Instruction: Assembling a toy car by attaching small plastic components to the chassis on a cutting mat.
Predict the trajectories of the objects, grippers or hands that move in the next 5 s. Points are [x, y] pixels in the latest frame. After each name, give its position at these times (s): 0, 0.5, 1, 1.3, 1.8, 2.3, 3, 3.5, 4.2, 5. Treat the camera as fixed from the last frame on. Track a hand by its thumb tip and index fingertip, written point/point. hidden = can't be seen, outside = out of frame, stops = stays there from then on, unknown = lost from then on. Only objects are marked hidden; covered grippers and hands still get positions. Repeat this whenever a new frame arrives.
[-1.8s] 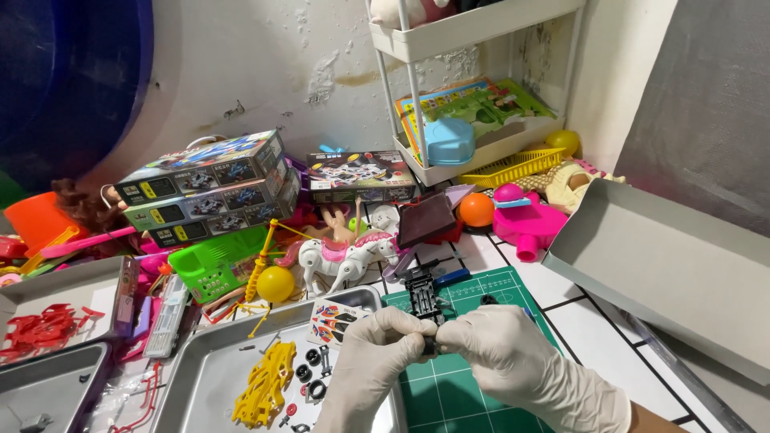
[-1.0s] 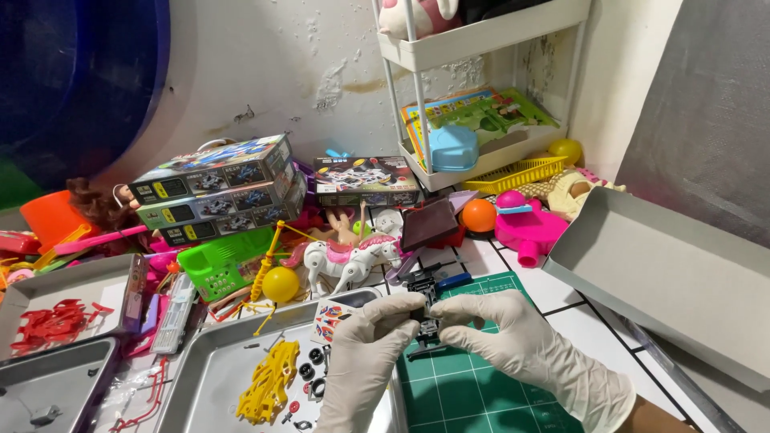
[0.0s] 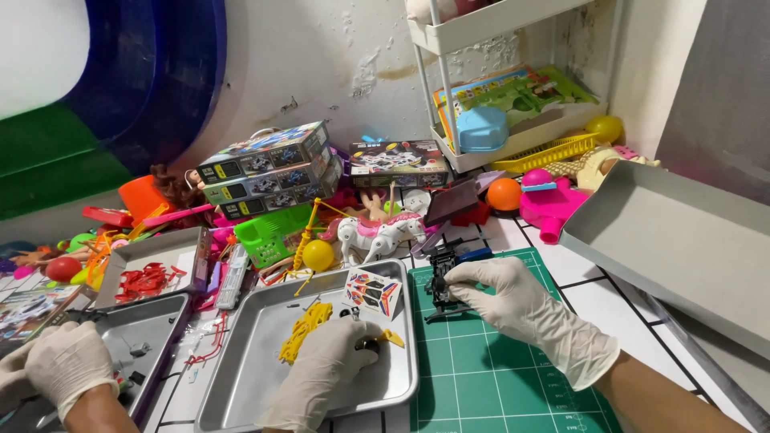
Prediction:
black wheel with metal axle: [443, 284] [451, 274] [448, 273] [446, 275] [441, 280] [441, 286] [433, 295] [428, 299] [426, 299] [425, 318]
black rubber tire: [369, 345] [418, 283] [410, 274] [408, 278] [404, 282] [409, 283] [420, 292] [419, 296] [417, 294] [417, 313]
left hand: [368, 357]/[380, 337] [433, 296]/[421, 277] [413, 288]/[414, 261] [407, 283]/[418, 264] [412, 282]/[421, 267] [416, 291]/[421, 267] [421, 298]/[428, 279] [427, 306]/[425, 291] [421, 301]/[429, 278] [430, 324]/[429, 310]
right hand: [449, 295]/[442, 281] [457, 280]/[449, 274] [456, 274]/[448, 275] [453, 274]/[446, 279] [445, 279]/[441, 287] [450, 287]/[443, 289] [442, 297]/[439, 298] [427, 298]/[429, 303] [429, 299]/[426, 294] [424, 309]/[426, 320]

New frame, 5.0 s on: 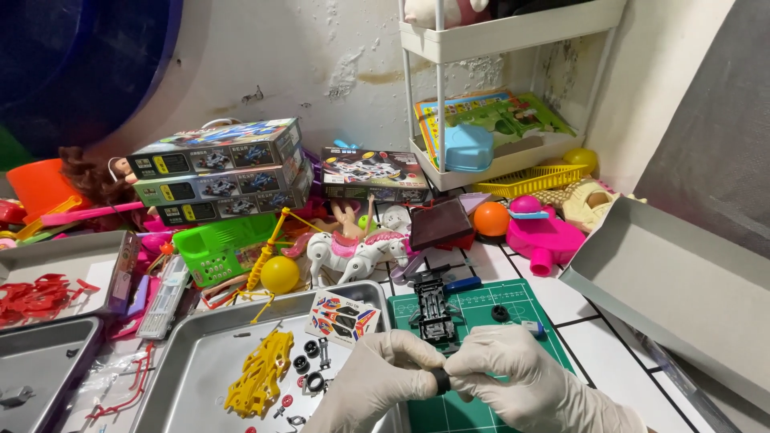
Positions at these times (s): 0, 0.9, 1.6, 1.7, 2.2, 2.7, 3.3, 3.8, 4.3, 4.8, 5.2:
black wheel with metal axle: [440, 379] [439, 371] [440, 351] [441, 354] [441, 337] [433, 334] [433, 338] [441, 343] stops
black rubber tire: [440, 379] [439, 371] [440, 351] [441, 354] [438, 337] [431, 334] [432, 338] [435, 338] [439, 339] stops
left hand: [443, 384]/[439, 365] [445, 380]/[438, 356] [448, 365]/[439, 336] [448, 367]/[439, 340] [447, 349]/[442, 318] [440, 344]/[434, 312] [439, 350]/[437, 317] [445, 343]/[445, 323] [448, 346]/[444, 323] [447, 351]/[439, 328] [446, 346]/[444, 331]
right hand: [446, 371]/[448, 386] [451, 364]/[450, 373] [451, 352]/[455, 363] [451, 355]/[449, 364] [456, 342]/[451, 344] [451, 349]/[439, 346] [442, 358]/[440, 369] [446, 348]/[443, 361] [449, 348]/[447, 346] [448, 351]/[445, 356] [447, 354]/[445, 347]

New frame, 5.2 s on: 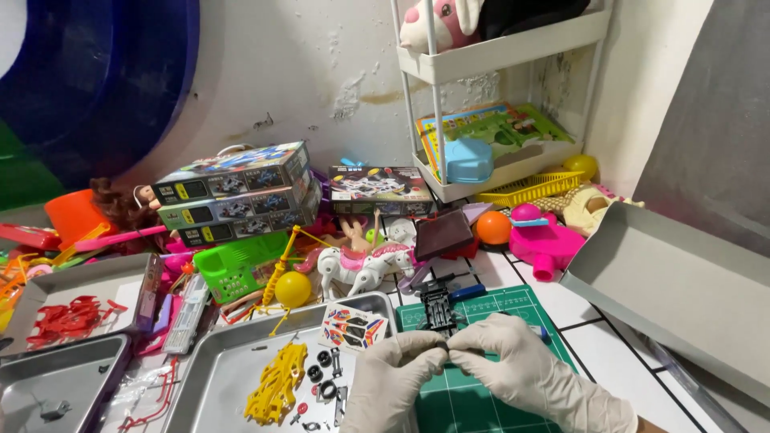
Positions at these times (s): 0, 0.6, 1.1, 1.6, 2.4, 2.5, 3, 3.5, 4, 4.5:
black wheel with metal axle: [445, 348] [443, 347] [447, 349] [445, 348] [422, 336] [423, 337] [439, 338] [503, 324] stops
black rubber tire: [445, 348] [443, 347] [447, 349] [445, 348] [421, 335] [422, 336] [438, 338] [503, 324] stops
left hand: [447, 351]/[445, 337] [449, 359]/[445, 337] [449, 358]/[444, 337] [447, 361]/[442, 338] [422, 343]/[422, 317] [422, 344]/[423, 320] [439, 350]/[436, 322] [381, 321]/[379, 298] [367, 317]/[371, 300] [362, 317]/[366, 298]
right hand: [447, 358]/[445, 352] [450, 355]/[444, 351] [451, 357]/[450, 367] [449, 354]/[449, 365] [458, 360]/[454, 346] [444, 374]/[443, 347] [462, 351]/[447, 348] [522, 296]/[514, 286] [527, 294]/[518, 273] [525, 303]/[517, 291]

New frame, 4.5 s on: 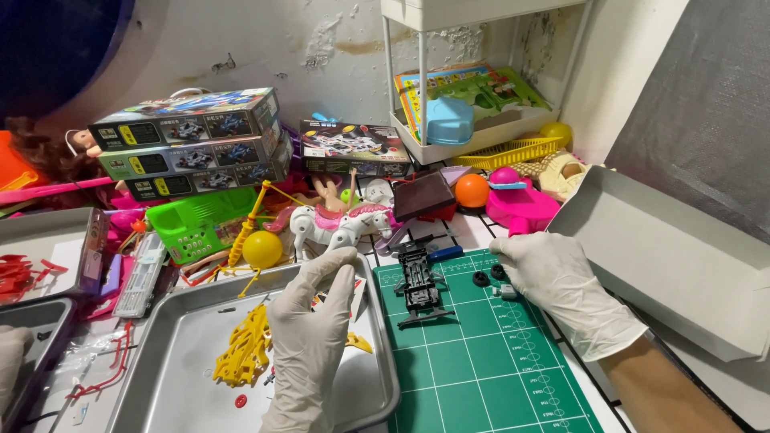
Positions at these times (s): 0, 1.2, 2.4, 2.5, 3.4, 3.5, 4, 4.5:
yellow toy car body shell: [244, 346] [244, 346] [244, 346] [244, 346] [260, 351] [261, 358] [264, 368] [259, 368]
left hand: [346, 270]/[350, 252] [279, 281]/[276, 288] [305, 361]/[313, 348] [307, 363]/[313, 350] [262, 323]/[274, 308] [268, 327]/[280, 312] [285, 342]/[290, 323] [292, 339]/[290, 315]
right hand: [501, 263]/[495, 251] [503, 244]/[499, 228] [525, 219]/[519, 209] [525, 219]/[519, 209] [529, 222]/[523, 214] [527, 223]/[523, 213] [528, 224]/[522, 215] [516, 230]/[512, 221]

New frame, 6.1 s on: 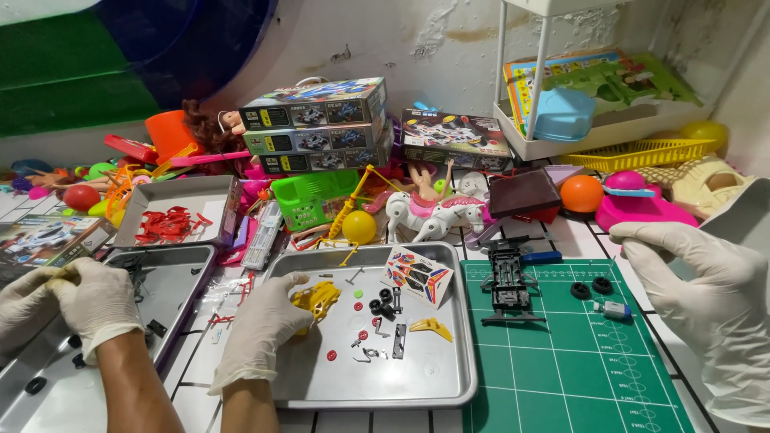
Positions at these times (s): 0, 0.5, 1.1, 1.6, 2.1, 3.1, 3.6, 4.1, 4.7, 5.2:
black wheel with metal axle: [580, 290] [580, 290] [580, 290] [580, 290] [580, 290] [580, 290] [580, 290] [580, 290] [571, 313] [579, 334]
black rubber tire: [580, 290] [580, 290] [580, 290] [580, 290] [580, 290] [580, 290] [580, 290] [580, 290] [571, 313] hidden
yellow toy car body shell: [310, 303] [282, 317] stops
left hand: [48, 283]/[53, 275] [39, 286]/[45, 275] [349, 304]/[356, 299] [346, 287]/[352, 283] [353, 277]/[357, 267] [362, 279]/[366, 270] [369, 280]/[372, 269] [373, 280]/[376, 271] [433, 297]/[443, 287] [529, 344]/[530, 344]
right hand: [626, 241]/[619, 228] [636, 229]/[632, 220] [623, 254]/[618, 239] [588, 305]/[576, 291] [562, 331]/[552, 307] [588, 389]/[575, 385] [583, 280]/[587, 248] [581, 273]/[587, 268] [571, 274]/[561, 282] [586, 341]/[575, 342]

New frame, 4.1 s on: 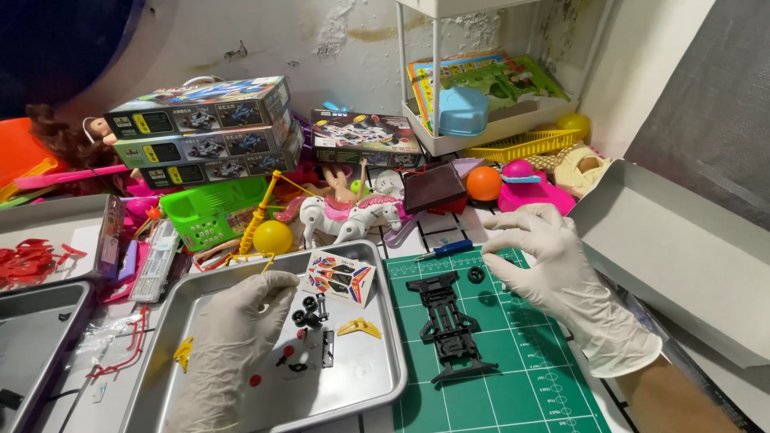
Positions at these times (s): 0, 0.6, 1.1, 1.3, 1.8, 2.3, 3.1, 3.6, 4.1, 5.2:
black wheel with metal axle: [475, 274] [480, 298] [491, 313] [499, 325] [496, 333] [492, 335] [492, 341] [494, 357] hidden hidden
black rubber tire: [475, 274] [480, 298] hidden hidden hidden hidden hidden hidden hidden hidden
left hand: [293, 294]/[295, 284] [354, 303]/[362, 292] [449, 332]/[451, 331] [454, 340]/[463, 334] [455, 347]/[461, 324] [455, 346]/[460, 342] [446, 366]/[461, 345] [456, 364]/[455, 359] [466, 361]/[459, 361] [460, 364]/[470, 356]
right hand: [486, 260]/[490, 254] [476, 262]/[469, 270] [496, 320]/[488, 323] [507, 323]/[509, 332] [507, 338]/[517, 347] [500, 338]/[519, 346] [508, 337]/[516, 350] [514, 350]/[517, 364] [516, 359]/[519, 366] [513, 358]/[515, 362]

